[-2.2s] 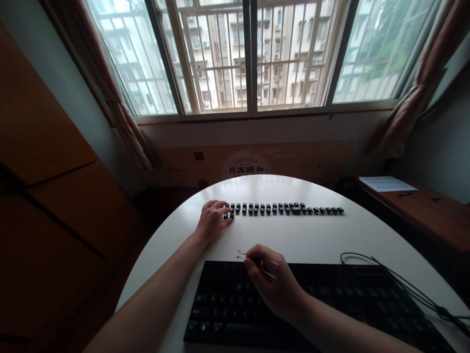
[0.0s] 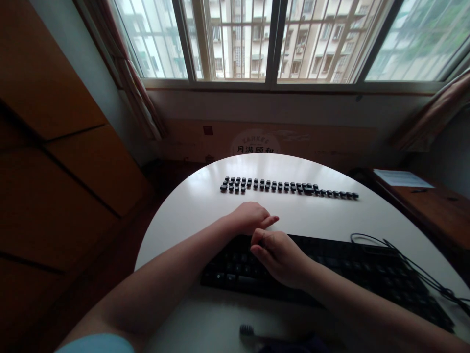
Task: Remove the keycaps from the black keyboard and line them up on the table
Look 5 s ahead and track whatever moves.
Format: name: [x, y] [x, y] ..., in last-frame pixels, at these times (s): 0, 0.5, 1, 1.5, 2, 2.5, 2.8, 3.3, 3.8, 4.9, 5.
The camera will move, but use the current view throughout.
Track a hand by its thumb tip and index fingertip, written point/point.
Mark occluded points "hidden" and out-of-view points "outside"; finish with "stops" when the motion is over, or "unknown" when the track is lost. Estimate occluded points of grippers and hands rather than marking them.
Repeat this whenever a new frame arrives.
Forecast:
wire keycap puller: [258, 245] [279, 226] [280, 216] [279, 214] [275, 216] [274, 218] [274, 217] [271, 218] stops
black keycap: hidden [260, 232] [263, 212] [252, 198] [239, 176] [244, 183] [247, 183] [248, 186] stops
left hand: [278, 220]/[262, 228] [274, 216]/[264, 226] [264, 214]/[266, 216] [255, 199]/[259, 195] [245, 175]/[239, 169] [245, 181]/[248, 178] [248, 182]/[251, 180] [246, 188]/[249, 187] stops
right hand: [251, 247]/[257, 257] [277, 223]/[272, 232] [282, 215]/[274, 218] [277, 211]/[272, 216] [272, 214]/[268, 219] [270, 215]/[267, 220] [271, 213]/[267, 217] [268, 216]/[265, 222] stops

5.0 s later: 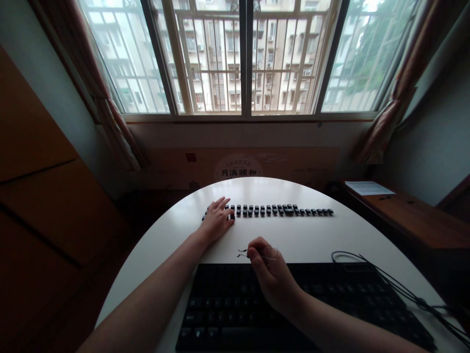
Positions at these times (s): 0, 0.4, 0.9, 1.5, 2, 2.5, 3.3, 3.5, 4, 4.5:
wire keycap puller: [254, 255] [259, 252] [255, 266] [255, 268] [248, 290] [265, 259] [269, 242] [270, 241] [266, 247] hidden
black keycap: hidden hidden hidden hidden hidden [249, 276] [254, 241] [252, 231] [239, 236] [242, 242]
left hand: [231, 220]/[233, 217] [215, 196]/[218, 201] [271, 245]/[260, 256] [276, 250]/[265, 258] [275, 253]/[265, 259] [269, 252]/[268, 256] [260, 236]/[259, 244] [255, 232]/[259, 230] [246, 229]/[239, 226] [245, 236]/[245, 231]
right hand: [249, 250]/[249, 260] [258, 246]/[255, 257] [252, 257]/[255, 272] [248, 263]/[255, 277] [240, 286]/[252, 300] [262, 251]/[260, 265] [271, 239]/[268, 243] [270, 240]/[266, 241] [273, 238]/[266, 254] [252, 261]/[238, 257]

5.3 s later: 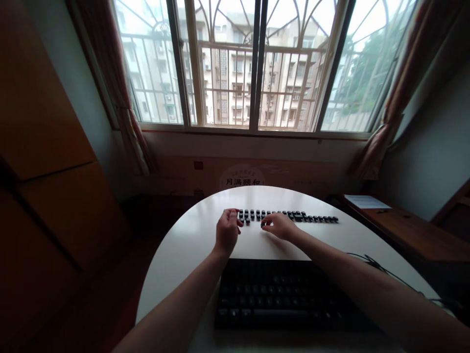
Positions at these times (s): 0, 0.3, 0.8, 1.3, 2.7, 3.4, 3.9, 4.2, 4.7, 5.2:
wire keycap puller: hidden hidden hidden hidden [308, 236] [293, 257] [292, 264] [291, 267] [293, 266] [304, 259]
black keycap: hidden hidden hidden hidden hidden hidden hidden hidden [280, 275] [282, 253]
left hand: [234, 210]/[239, 213] [228, 211]/[235, 213] [229, 211]/[236, 217] [229, 211]/[235, 218] [245, 210]/[247, 222] [278, 257]/[268, 265] [275, 259]/[267, 264] [275, 258]/[267, 264] [274, 256]/[267, 261] [280, 249]/[276, 256]
right hand: [264, 227]/[261, 225] [258, 225]/[255, 223] [256, 224]/[253, 221] [256, 223]/[254, 220] [311, 226]/[301, 233] [290, 258]/[287, 265] [287, 269]/[288, 273] [284, 275]/[287, 276] [288, 271]/[289, 273] [297, 263]/[295, 262]

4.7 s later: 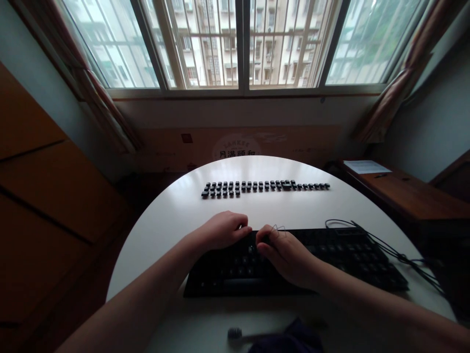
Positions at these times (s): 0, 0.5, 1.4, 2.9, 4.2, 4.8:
wire keycap puller: [266, 240] [275, 234] [274, 230] [271, 237] stops
black keycap: [250, 250] [254, 228] [228, 200] [241, 190] stops
left hand: [251, 230]/[244, 235] [254, 224]/[251, 230] [230, 201]/[225, 212] [244, 194]/[243, 193] [242, 195]/[244, 194] [241, 194]/[243, 190]
right hand: [259, 246]/[261, 247] [267, 239]/[265, 238] [265, 229]/[268, 230] [262, 236]/[263, 236] [265, 239]/[266, 239] [266, 239]/[266, 239]

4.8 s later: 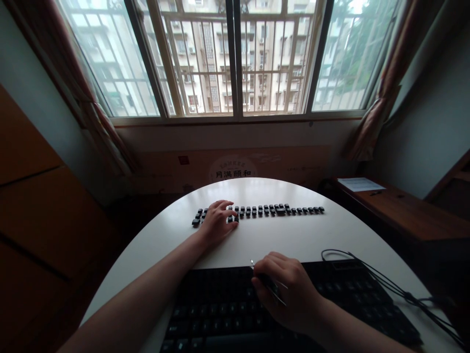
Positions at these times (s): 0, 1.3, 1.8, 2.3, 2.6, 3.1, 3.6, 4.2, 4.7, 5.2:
wire keycap puller: [267, 280] [278, 280] [270, 270] [262, 271] [264, 271] [259, 282] [264, 282] [275, 273] [277, 270] [271, 264]
black keycap: hidden hidden hidden hidden hidden hidden [244, 305] [243, 284] [243, 260] [247, 273]
left hand: [235, 222]/[237, 217] [182, 161]/[200, 184] [216, 195]/[224, 218] [251, 262]/[255, 253] [253, 262]/[256, 259] [252, 262]/[255, 259] [251, 261]/[256, 258] [250, 252]/[254, 257] [247, 249]/[251, 254] [255, 260]/[259, 264]
right hand: [257, 283]/[258, 284] [271, 281]/[267, 284] [266, 264]/[264, 276] [256, 271]/[257, 280] [256, 275]/[258, 281] [249, 294]/[256, 295] [255, 290]/[258, 290] [268, 272]/[267, 275] [273, 272]/[267, 275] [267, 269]/[261, 271]

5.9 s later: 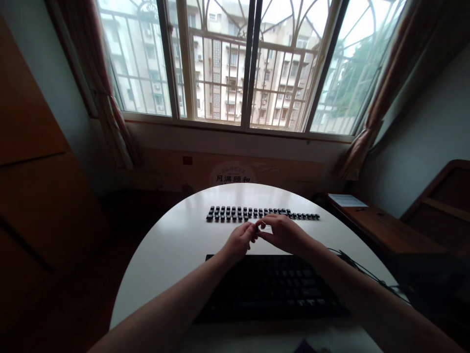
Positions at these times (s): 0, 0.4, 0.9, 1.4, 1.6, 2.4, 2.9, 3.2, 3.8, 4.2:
wire keycap puller: hidden hidden hidden hidden hidden hidden [288, 229] [287, 250] [283, 251] [283, 259]
black keycap: [261, 227] [256, 217] stops
left hand: [256, 226]/[258, 234] [258, 243]/[255, 252] [260, 248]/[254, 257] [260, 248]/[254, 257] [260, 249]/[254, 257] [261, 249]/[254, 257] [263, 249]/[255, 258] [268, 255]/[255, 258] stops
right hand: [260, 233]/[258, 233] [257, 220]/[255, 219] [255, 221]/[251, 214] [254, 220]/[251, 218] [254, 220]/[251, 218] [255, 215]/[253, 212] [287, 214]/[275, 229] [285, 251]/[281, 253] [280, 249]/[279, 258] [275, 266]/[279, 270]

